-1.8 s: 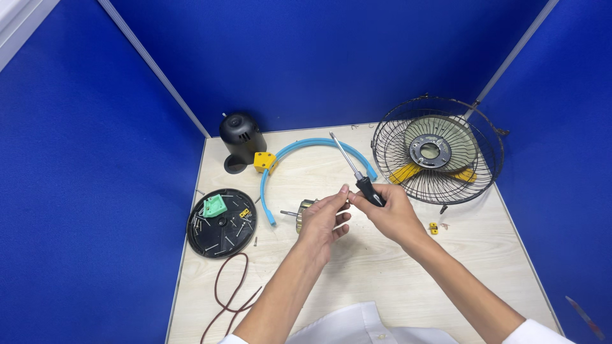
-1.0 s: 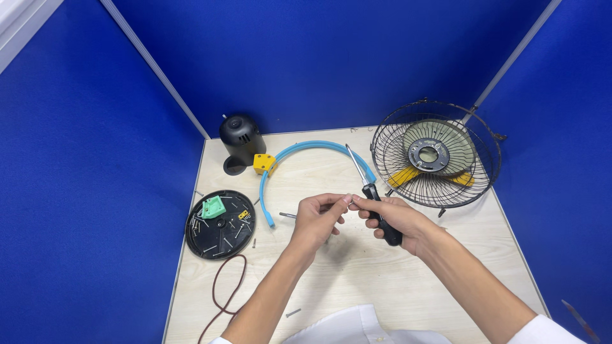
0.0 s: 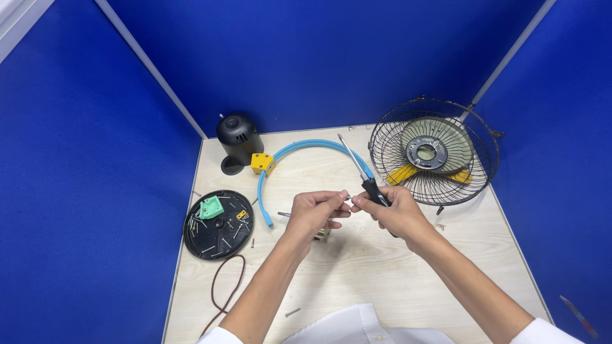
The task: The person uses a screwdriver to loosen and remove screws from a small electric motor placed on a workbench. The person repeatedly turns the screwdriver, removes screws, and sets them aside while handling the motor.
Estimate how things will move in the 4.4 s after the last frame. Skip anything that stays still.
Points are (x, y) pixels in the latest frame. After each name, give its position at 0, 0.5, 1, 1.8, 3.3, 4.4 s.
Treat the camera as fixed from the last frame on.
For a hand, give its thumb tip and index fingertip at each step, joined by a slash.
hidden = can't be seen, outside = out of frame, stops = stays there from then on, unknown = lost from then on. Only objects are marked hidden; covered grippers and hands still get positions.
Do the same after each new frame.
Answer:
black-handled screwdriver: (368, 183) (373, 184) (375, 181) (373, 183) (364, 169) (370, 168)
long silver screw with nut: (349, 198) (350, 194) (350, 189) (349, 185) (340, 185) (342, 177)
left hand: (345, 194)/(349, 200) (346, 188)/(350, 190) (349, 182)/(349, 187) (344, 179)/(357, 179) (334, 176)/(340, 181) (331, 175)/(342, 173)
right hand: (353, 201)/(356, 207) (357, 196)/(354, 205) (357, 190)/(355, 199) (360, 188)/(354, 195) (343, 183)/(344, 183) (346, 180)/(344, 181)

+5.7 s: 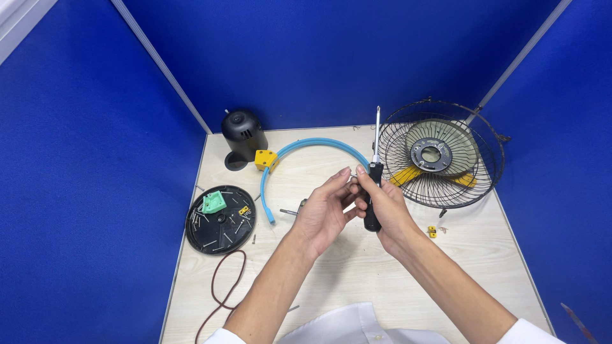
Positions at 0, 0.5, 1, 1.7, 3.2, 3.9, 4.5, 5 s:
black-handled screwdriver: (376, 169) (373, 170) (372, 178) (372, 176) (369, 177) (370, 190) (370, 214) (368, 215)
long silver screw with nut: (353, 177) (351, 180) (340, 180) (346, 180) (350, 192) (346, 194) (243, 224) hidden
left hand: (345, 169)/(350, 185) (342, 175)/(354, 183) (330, 176)/(337, 181) (337, 175)/(343, 182) (344, 193)/(349, 198) (341, 200)/(341, 192) (243, 227)/(240, 222) (277, 207)/(268, 206)
right hand: (361, 169)/(355, 186) (361, 165)/(359, 188) (350, 186)/(344, 185) (357, 182)/(348, 184) (355, 181)/(361, 198) (357, 185)/(351, 205) (351, 218)/(358, 232) (349, 223)/(356, 234)

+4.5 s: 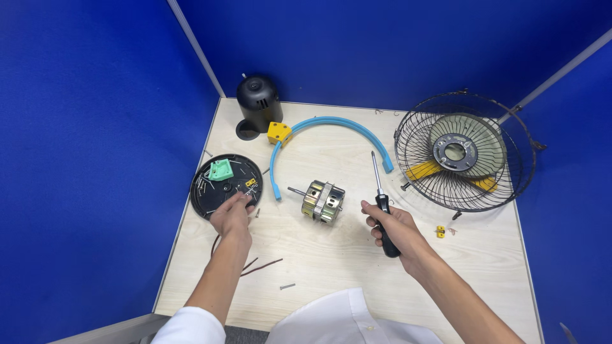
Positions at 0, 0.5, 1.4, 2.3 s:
black-handled screwdriver: (382, 202) (379, 202) (367, 208) (370, 225)
left hand: (248, 198)/(245, 193) (286, 183)/(275, 180) (338, 208)/(303, 183) (312, 198)/(306, 193)
right hand: (362, 204)/(367, 219) (359, 208)/(365, 220) (358, 217)/(351, 224) (369, 225)/(375, 244)

